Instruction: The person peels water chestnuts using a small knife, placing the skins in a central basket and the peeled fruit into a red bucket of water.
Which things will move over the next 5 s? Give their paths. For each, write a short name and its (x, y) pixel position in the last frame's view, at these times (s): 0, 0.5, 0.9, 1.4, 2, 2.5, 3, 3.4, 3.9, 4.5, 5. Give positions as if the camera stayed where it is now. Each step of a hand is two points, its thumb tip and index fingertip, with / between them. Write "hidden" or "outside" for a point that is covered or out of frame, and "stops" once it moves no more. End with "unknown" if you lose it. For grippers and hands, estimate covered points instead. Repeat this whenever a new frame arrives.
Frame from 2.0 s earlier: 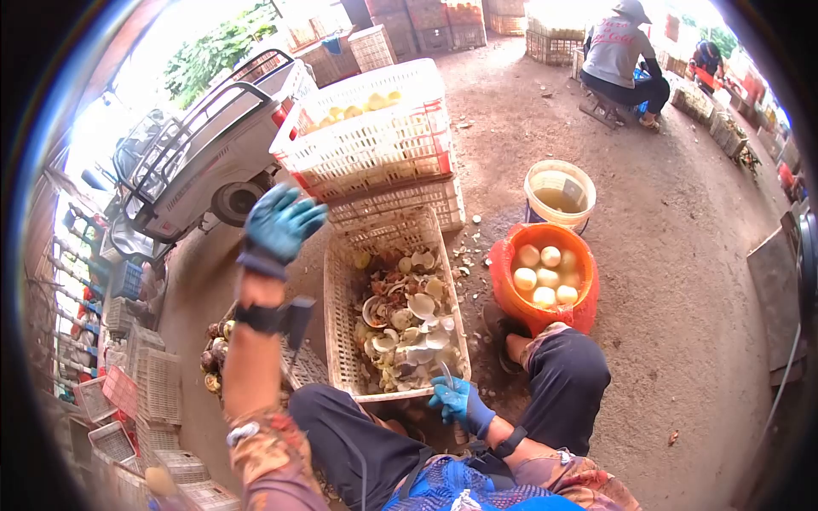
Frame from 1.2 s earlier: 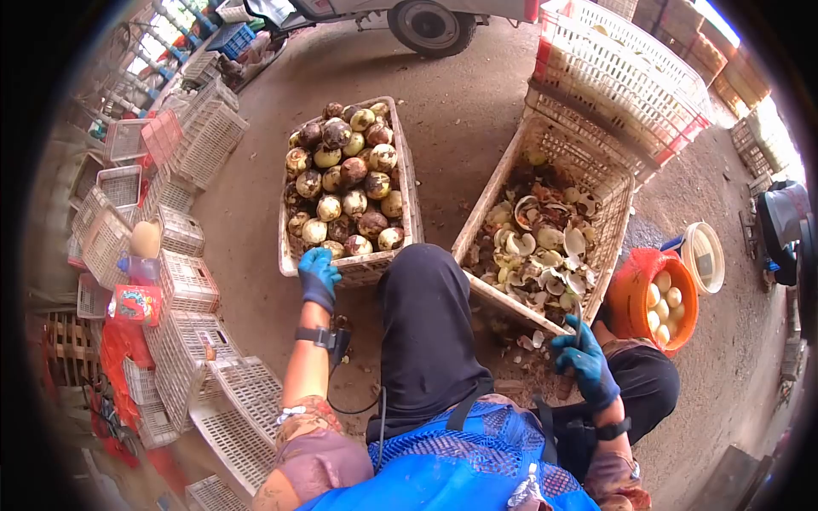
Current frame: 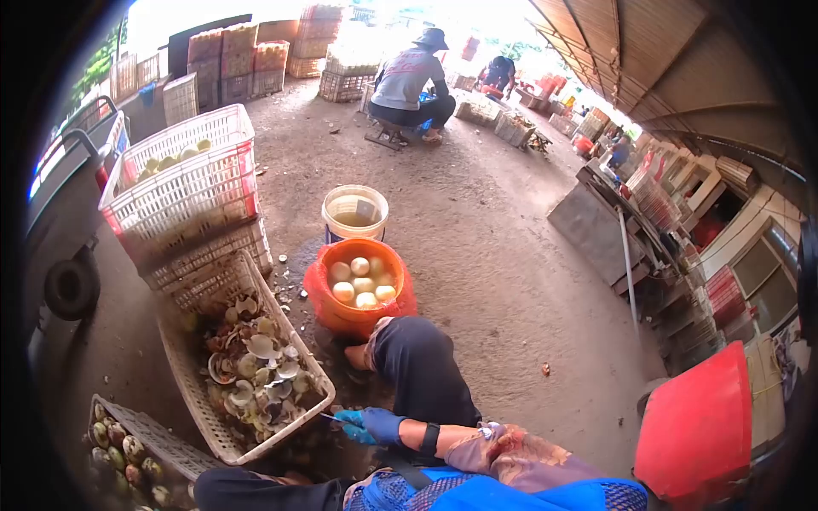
small curved knife: (334, 418) (287, 397) (284, 420) (283, 447) (287, 445) (284, 433) (283, 422) (282, 409) (281, 398) (282, 382) (284, 417)
pale mottled water chestnut: (181, 469) (251, 430) (271, 436) (261, 444) (267, 444) (272, 437) (272, 430) (274, 427) (270, 414) (279, 421) (264, 424)
left hand: (140, 433)/(133, 425) (228, 438)/(236, 416) (248, 444)/(256, 424) (239, 445)/(255, 433) (240, 440)/(254, 429) (245, 432)/(259, 424) (246, 426)/(259, 420) (248, 422)/(259, 413) (249, 418)/(262, 405) (263, 423)/(262, 406) (246, 425)/(246, 415)
right hand: (347, 430)/(334, 418) (312, 408)/(294, 392) (303, 435)/(280, 416) (313, 447)/(282, 435) (313, 445)/(285, 428) (304, 442)/(283, 415) (294, 435)/(277, 420) (286, 426)/(276, 404) (288, 407)/(276, 399) (286, 394)/(281, 399) (296, 428)/(280, 408)

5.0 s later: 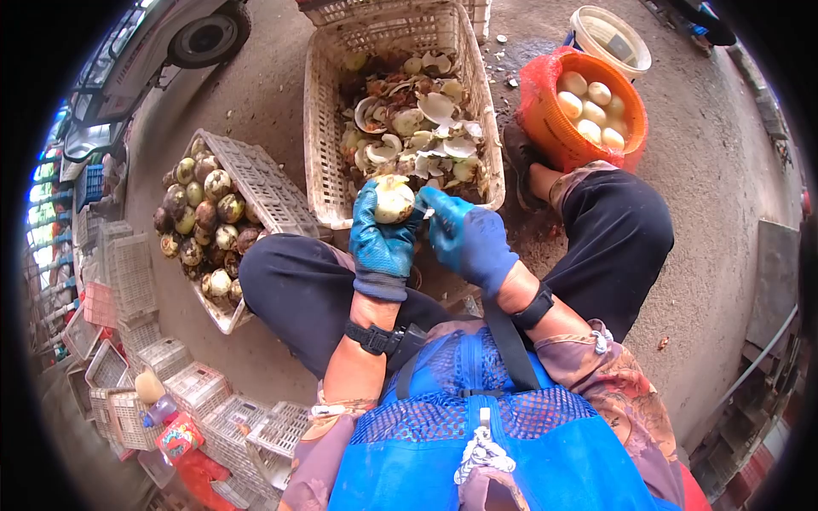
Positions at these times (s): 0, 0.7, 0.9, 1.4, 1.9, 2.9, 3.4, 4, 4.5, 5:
small curved knife: (426, 204) (435, 181) (441, 178) (439, 172) (460, 155) (429, 202) (430, 205) (419, 212) stops
pale mottled water chestnut: (392, 201) (401, 204) (408, 202) (423, 218) (427, 223) (409, 197) (404, 201) (397, 199) (396, 203) (400, 207)
left hand: (367, 192)/(375, 179) (382, 197)/(394, 182) (381, 195)/(397, 177) (401, 203)/(414, 190) (413, 212)/(419, 182) (405, 202)/(397, 168) (392, 204)/(396, 178) (372, 188)/(387, 174) (371, 188)/(387, 178) (372, 187)/(389, 184)
right hand: (432, 225)/(427, 190) (438, 204)/(425, 183) (438, 201)/(421, 182) (421, 200)/(417, 184) (436, 187)/(426, 188) (437, 221)/(430, 184) (435, 221)/(427, 185) (439, 230)/(426, 195) (440, 233)/(423, 200) (445, 227)/(424, 190)

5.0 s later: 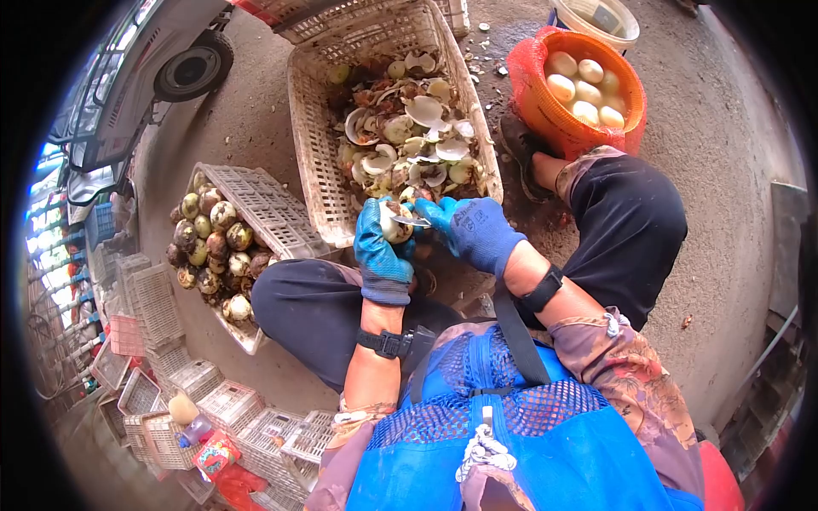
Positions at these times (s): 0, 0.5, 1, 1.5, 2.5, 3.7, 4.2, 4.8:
small curved knife: (414, 222) (414, 220) (406, 214) (446, 178) (445, 183) (441, 187) (441, 183) (456, 194)
pale mottled water chestnut: (395, 222) (395, 221) (395, 219) (402, 216) (394, 206) (406, 213) (404, 207) (406, 215)
left hand: (364, 207)/(382, 200) (366, 199)/(391, 200) (365, 201)/(383, 198) (371, 199)/(391, 194) (394, 220)/(369, 180) (422, 227)/(387, 176) (426, 216)/(403, 193) (427, 228)/(406, 200)
right hand: (442, 236)/(417, 202) (443, 236)/(424, 195) (419, 253)/(419, 203) (432, 206)/(424, 202) (429, 204)/(419, 201) (427, 208)/(408, 197) (430, 202)/(416, 195) (441, 204)/(444, 200)

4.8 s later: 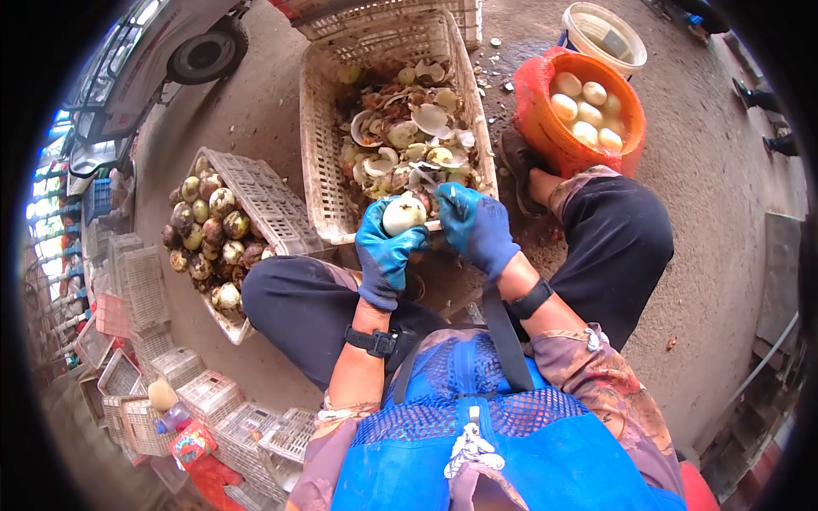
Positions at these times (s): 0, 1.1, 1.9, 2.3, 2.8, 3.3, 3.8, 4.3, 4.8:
small curved knife: (454, 201) (422, 221) (475, 195) (631, 162) (657, 181) (536, 171) (441, 217) (490, 226) (454, 224)
pale mottled water chestnut: (404, 216) (404, 219) (404, 216) (451, 203) (603, 92) (603, 92) hidden hidden hidden
left hand: (423, 230)/(405, 202) (411, 233)/(407, 208) (413, 232)/(405, 193) (430, 182)/(451, 179) (564, 85)/(573, 92) (169, 201)/(182, 174) (262, 337)/(266, 324) (235, 331)/(235, 323) (215, 240)/(200, 237)
right hand: (439, 209)/(442, 205) (447, 225)/(441, 201) (468, 206)/(468, 199) (616, 162)/(605, 142) (646, 176)/(645, 155) (520, 187)/(519, 161) (458, 258)/(443, 213) (487, 234)/(483, 223) (453, 248)/(450, 240)

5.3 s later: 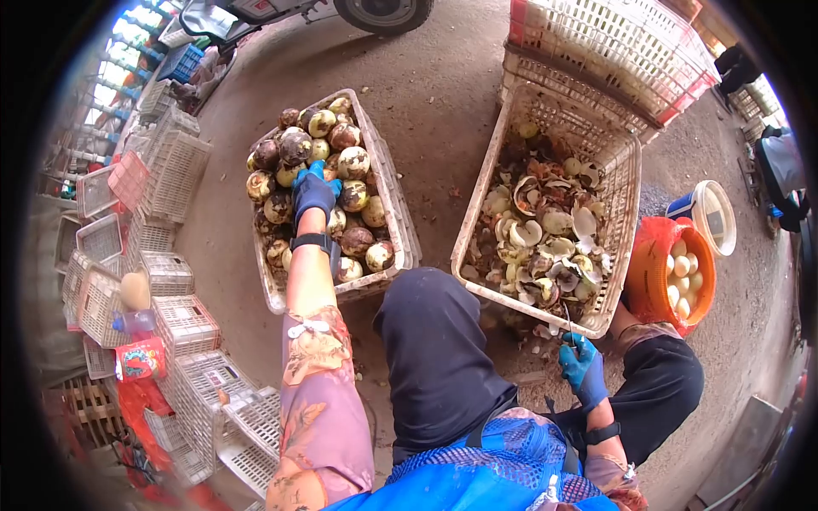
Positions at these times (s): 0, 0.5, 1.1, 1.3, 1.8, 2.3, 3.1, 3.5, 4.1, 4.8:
small curved knife: (569, 327) (573, 322) (574, 349) (574, 339) (570, 344) (567, 340) (562, 330) (563, 327) (570, 320) (571, 301)
reddish-brown water chestnut: (328, 206) (341, 241) (537, 323) (548, 326) (549, 324) (547, 324) (553, 321) (551, 328) (561, 312) (572, 315)
left hand: (333, 181)/(318, 161) (302, 232)/(341, 208) (516, 291)/(550, 301) (532, 298)/(557, 309) (539, 290)/(560, 314) (541, 294)/(553, 305) (549, 298)/(556, 304) (550, 296)/(567, 310) (555, 286)/(562, 284) (565, 296)/(565, 290)
right hand: (563, 349)/(563, 339) (568, 341)/(565, 322) (573, 373)/(586, 342) (573, 360)/(586, 334) (577, 362)/(582, 341) (574, 359)/(582, 342) (569, 354)/(579, 325) (572, 345)/(581, 315) (562, 331)/(562, 312) (568, 315)/(573, 297)

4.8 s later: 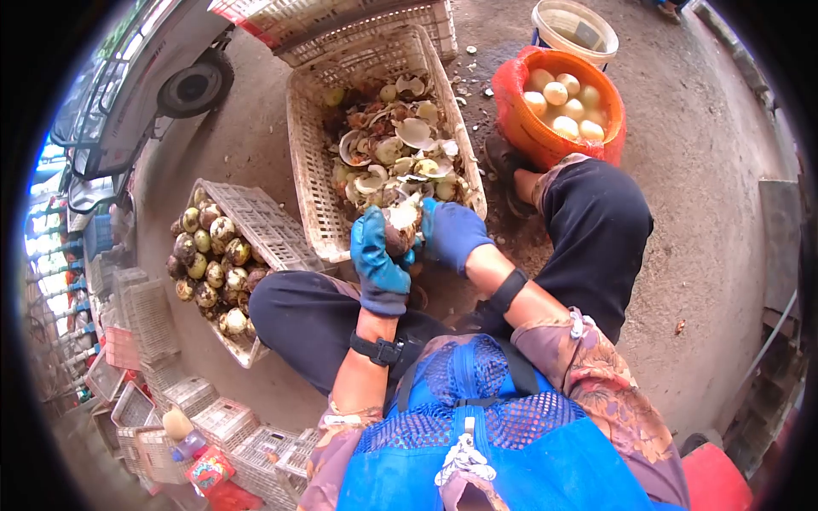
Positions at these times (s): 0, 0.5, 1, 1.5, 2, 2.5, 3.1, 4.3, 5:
small curved knife: (421, 211) (429, 180) (450, 163) (422, 196) (415, 208) (395, 235) (399, 225) (404, 211) (403, 213)
reddish-brown water chestnut: (400, 227) (401, 231) (405, 228) (385, 224) (379, 219) (384, 228) (389, 228) (403, 228) (402, 227)
left hand: (369, 219)/(380, 211) (370, 216)/(387, 198) (390, 232)/(393, 203) (384, 243)/(371, 195) (355, 216)/(370, 206) (355, 218)/(365, 206) (360, 218)/(374, 209) (387, 217)/(391, 214) (385, 219)/(387, 215)
right hand: (424, 226)/(425, 205) (411, 199)/(402, 205) (433, 181)/(429, 186) (407, 215)/(390, 213) (414, 232)/(402, 204) (424, 251)/(411, 217) (421, 244)/(419, 228) (426, 239)/(426, 218) (425, 235)/(422, 220)

